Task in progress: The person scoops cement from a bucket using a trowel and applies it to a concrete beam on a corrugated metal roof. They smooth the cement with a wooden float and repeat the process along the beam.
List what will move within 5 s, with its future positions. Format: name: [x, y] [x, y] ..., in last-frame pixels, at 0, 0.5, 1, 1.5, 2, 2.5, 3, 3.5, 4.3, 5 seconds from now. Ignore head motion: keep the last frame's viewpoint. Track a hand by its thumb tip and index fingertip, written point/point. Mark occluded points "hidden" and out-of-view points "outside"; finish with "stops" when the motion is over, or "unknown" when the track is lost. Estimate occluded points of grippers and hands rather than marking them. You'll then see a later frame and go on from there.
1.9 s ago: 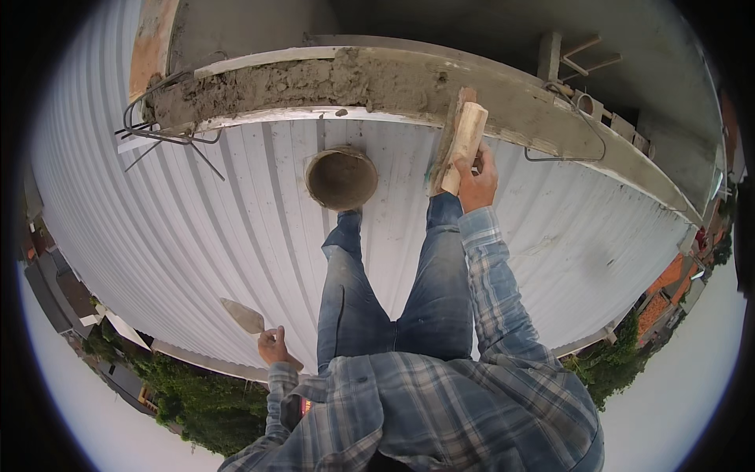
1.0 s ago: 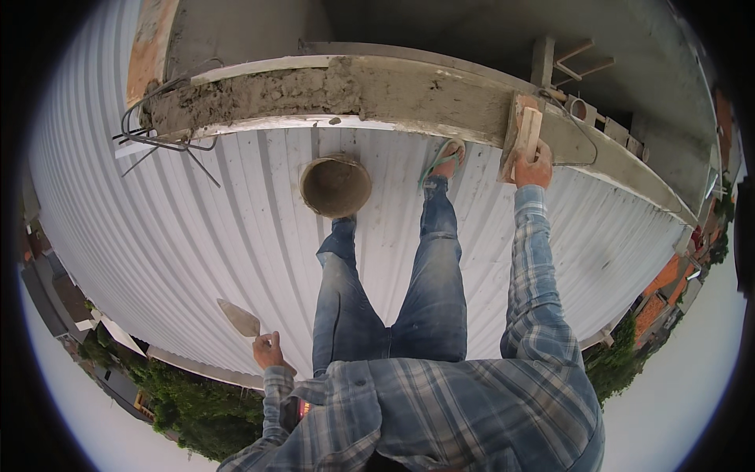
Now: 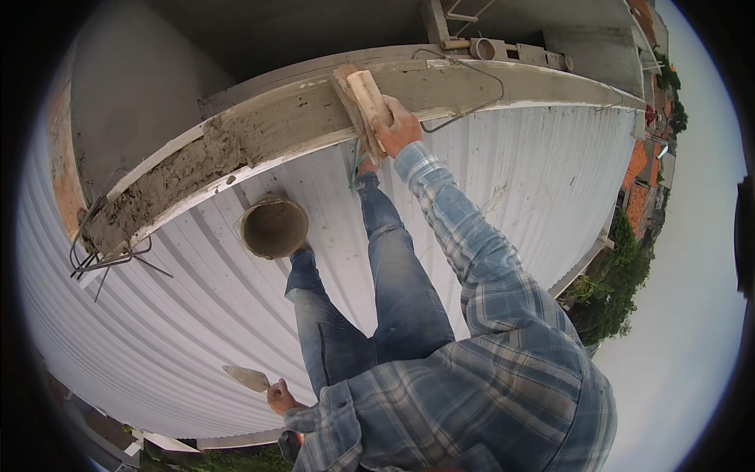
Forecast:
wooden float: [363, 111] [449, 129] [460, 104] [380, 97] [200, 153] [243, 118] [216, 131] [248, 120] [228, 128] [186, 143]
pointed trowel with wooden handle: [255, 380] [242, 364] [245, 363] [259, 373] [280, 387] [283, 378] [283, 380] [292, 379] [285, 381] [285, 377]
left hand: [280, 380]/[281, 387] [270, 367]/[269, 375] [273, 367]/[271, 374] [287, 376]/[285, 383] [304, 384]/[303, 389] [306, 378]/[308, 383] stops
right hand: [382, 118]/[390, 98] [454, 130]/[456, 125] [457, 114]/[465, 104] [382, 107]/[392, 91] [207, 161]/[211, 135] [256, 129]/[258, 106] [229, 136]/[229, 114] [254, 133]/[255, 113] [244, 136]/[245, 116] [213, 147]/[212, 129]

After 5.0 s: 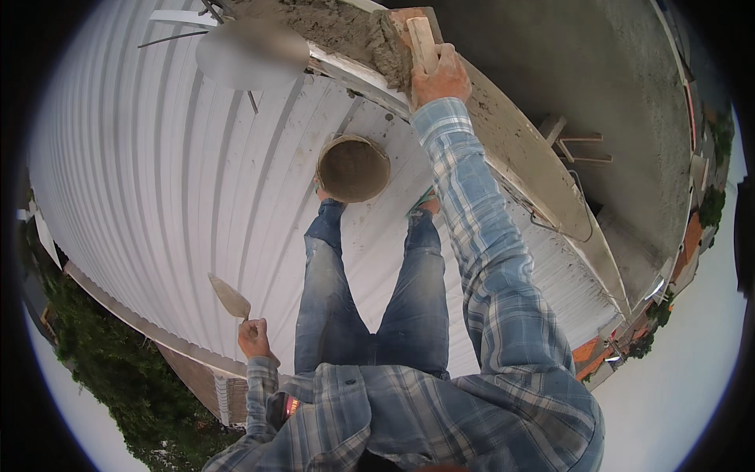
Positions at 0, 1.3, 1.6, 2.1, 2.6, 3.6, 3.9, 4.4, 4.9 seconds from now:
wooden float: [420, 51] [504, 138] [427, 47] [401, 74] [429, 70] [391, 34] [412, 61] [375, 41] [354, 32]
pointed trowel with wooden handle: [236, 304] [232, 300] [215, 295] [218, 297] [224, 310] [191, 364] [214, 371] [162, 300] [135, 256]
left hand: [263, 322]/[259, 327] [257, 318]/[253, 323] [242, 313]/[239, 318] [242, 312]/[239, 317] [249, 326]/[245, 330] [216, 368]/[212, 376] [241, 379]/[238, 385] [185, 321]/[180, 328] [153, 286]/[148, 291]
right hand: [434, 81]/[450, 71] [493, 145]/[509, 144] [424, 67]/[443, 58] [413, 102]/[420, 79] [424, 82]/[446, 74] [383, 60]/[405, 49] [400, 75]/[421, 66] [365, 54]/[384, 47] [351, 55]/[376, 49]

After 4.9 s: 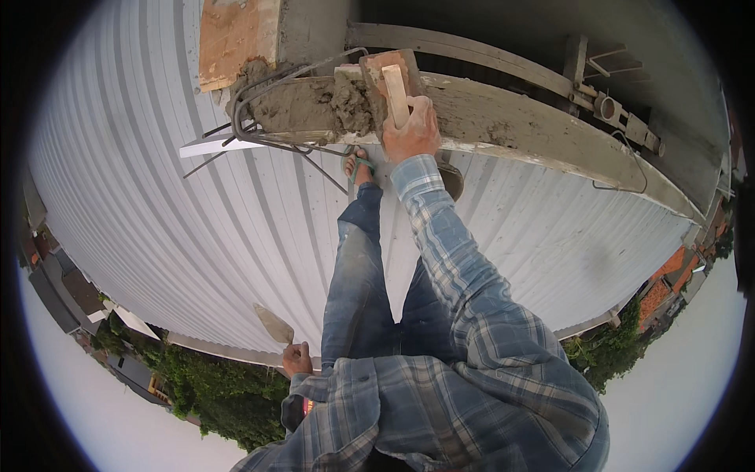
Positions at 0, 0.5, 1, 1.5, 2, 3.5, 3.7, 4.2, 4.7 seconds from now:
wooden float: [395, 98] [478, 117] [564, 175] [421, 258] [397, 257] [432, 201] [370, 262] [398, 192] [423, 221]
pointed trowel with wooden handle: [280, 330] [270, 323] [392, 258] [417, 268] [439, 275] [491, 178] [475, 207] [437, 193] [451, 233]
round cement bucket: [448, 181] [448, 181] [448, 181] [448, 181] [448, 181] [448, 181] [448, 181] [442, 189] [411, 196]
left hand: [306, 346]/[301, 351] [297, 336]/[293, 341] [406, 280]/[403, 278] [408, 251]/[423, 250] [391, 246]/[403, 240] [423, 190]/[427, 180] [394, 245]/[389, 233] [402, 190]/[398, 170] [415, 210]/[414, 203]
right hand: [405, 121]/[424, 108] [477, 131]/[495, 123] [562, 181]/[567, 175] [449, 261]/[431, 257] [434, 267]/[427, 262] [481, 213]/[488, 205] [468, 235]/[473, 226] [426, 208]/[433, 203] [449, 258]/[451, 244]

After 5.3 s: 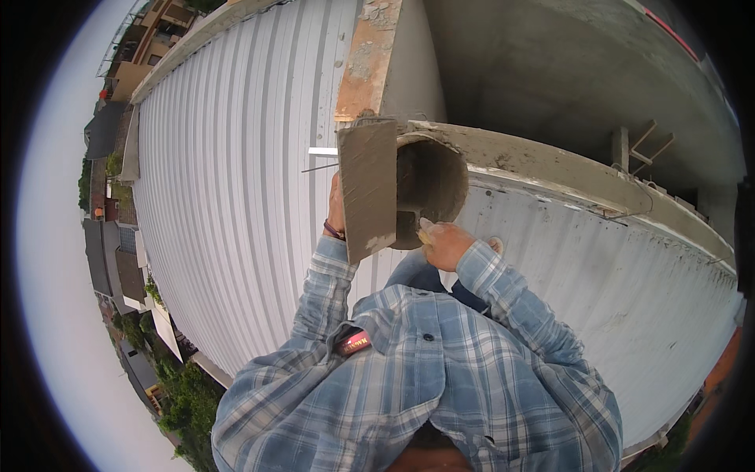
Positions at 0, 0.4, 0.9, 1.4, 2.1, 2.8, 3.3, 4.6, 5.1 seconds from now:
wooden float: [368, 189] [295, 142] [318, 125] [331, 138] [284, 220] [280, 273] [283, 273] [285, 283] [287, 285]
pointed trowel with wooden handle: [413, 217] [400, 147] [405, 162] [399, 214] [519, 189] [522, 214] [491, 188] [509, 163] [510, 161]
round cement bucket: [419, 189] [387, 159] [388, 143] [391, 167] [349, 206] [328, 251] [330, 250] [331, 259] [332, 263]
left hand: [349, 168]/[371, 162] [274, 149]/[304, 137] [292, 108]/[320, 102] [287, 148]/[308, 142] [274, 220]/[285, 216] [271, 266]/[279, 263] [273, 270]/[282, 267] [276, 279]/[285, 274] [277, 282]/[285, 276]
right hand: [427, 244]/[428, 221] [417, 196]/[423, 171] [423, 193]/[432, 165] [401, 222]/[395, 224] [516, 222]/[522, 210] [524, 228]/[512, 229] [486, 202]/[475, 207] [497, 183]/[506, 182] [498, 180]/[507, 180]

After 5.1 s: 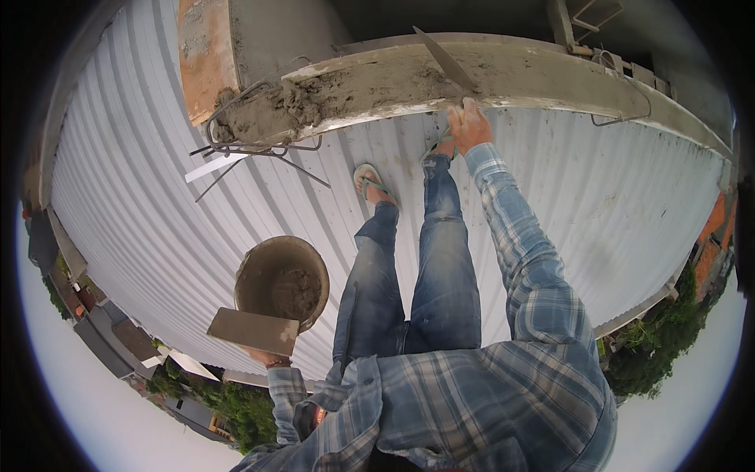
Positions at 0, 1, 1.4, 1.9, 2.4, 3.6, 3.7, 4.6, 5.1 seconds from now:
wooden float: [254, 332] [256, 333] [256, 325] [255, 325] [258, 323] [318, 294] [322, 292] [384, 193] [393, 226]
pointed trowel with wooden handle: [457, 74] [436, 70] [437, 67] [458, 73] [467, 73] [361, 245] [363, 243] [388, 157] [388, 157]
round cement bucket: [282, 284] [283, 287] [285, 279] [285, 280] [289, 277] [346, 240] [349, 239] [381, 153] [382, 178]
left hand: [242, 337]/[247, 320] [243, 338]/[247, 326] [245, 332]/[248, 321] [242, 327]/[247, 320] [247, 324]/[251, 316] [302, 292]/[316, 280] [305, 290]/[320, 278] [356, 194]/[370, 190] [398, 231]/[400, 219]
right hand: [447, 107]/[460, 102] [428, 114]/[440, 110] [431, 127]/[436, 104] [448, 104]/[459, 101] [454, 108]/[466, 105] [395, 258]/[396, 251] [396, 256]/[396, 247] [434, 143]/[444, 138] [401, 235]/[396, 241]

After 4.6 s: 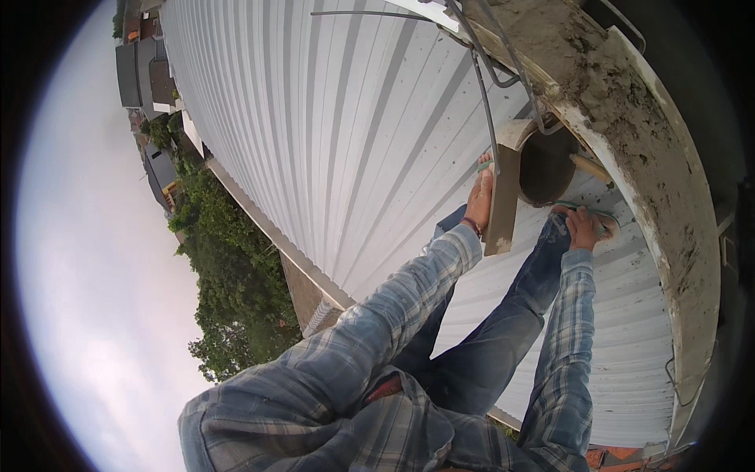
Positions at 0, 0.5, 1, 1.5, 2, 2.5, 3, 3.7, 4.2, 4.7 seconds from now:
wooden float: [503, 201] [488, 255] [661, 317] [680, 213] [679, 229] [683, 250] [685, 262] [680, 281] [685, 340] [671, 212]
round cement bucket: [537, 163] [514, 183] stops
left hand: [481, 174]/[492, 179] [486, 264]/[498, 253] [404, 234]/[400, 218] [371, 241]/[366, 235] [361, 247]/[357, 244] [353, 251]/[348, 249] [344, 252]/[341, 249] [347, 243]/[343, 241] [358, 242]/[354, 241] [357, 250]/[355, 248]
right hand: [578, 208]/[584, 209] [487, 277]/[475, 271] [654, 321]/[662, 323] [666, 251]/[683, 245] [666, 256]/[683, 253] [671, 265]/[687, 259] [672, 267]/[687, 264] [669, 289]/[680, 293] [682, 336]/[686, 342] [660, 223]/[676, 226]

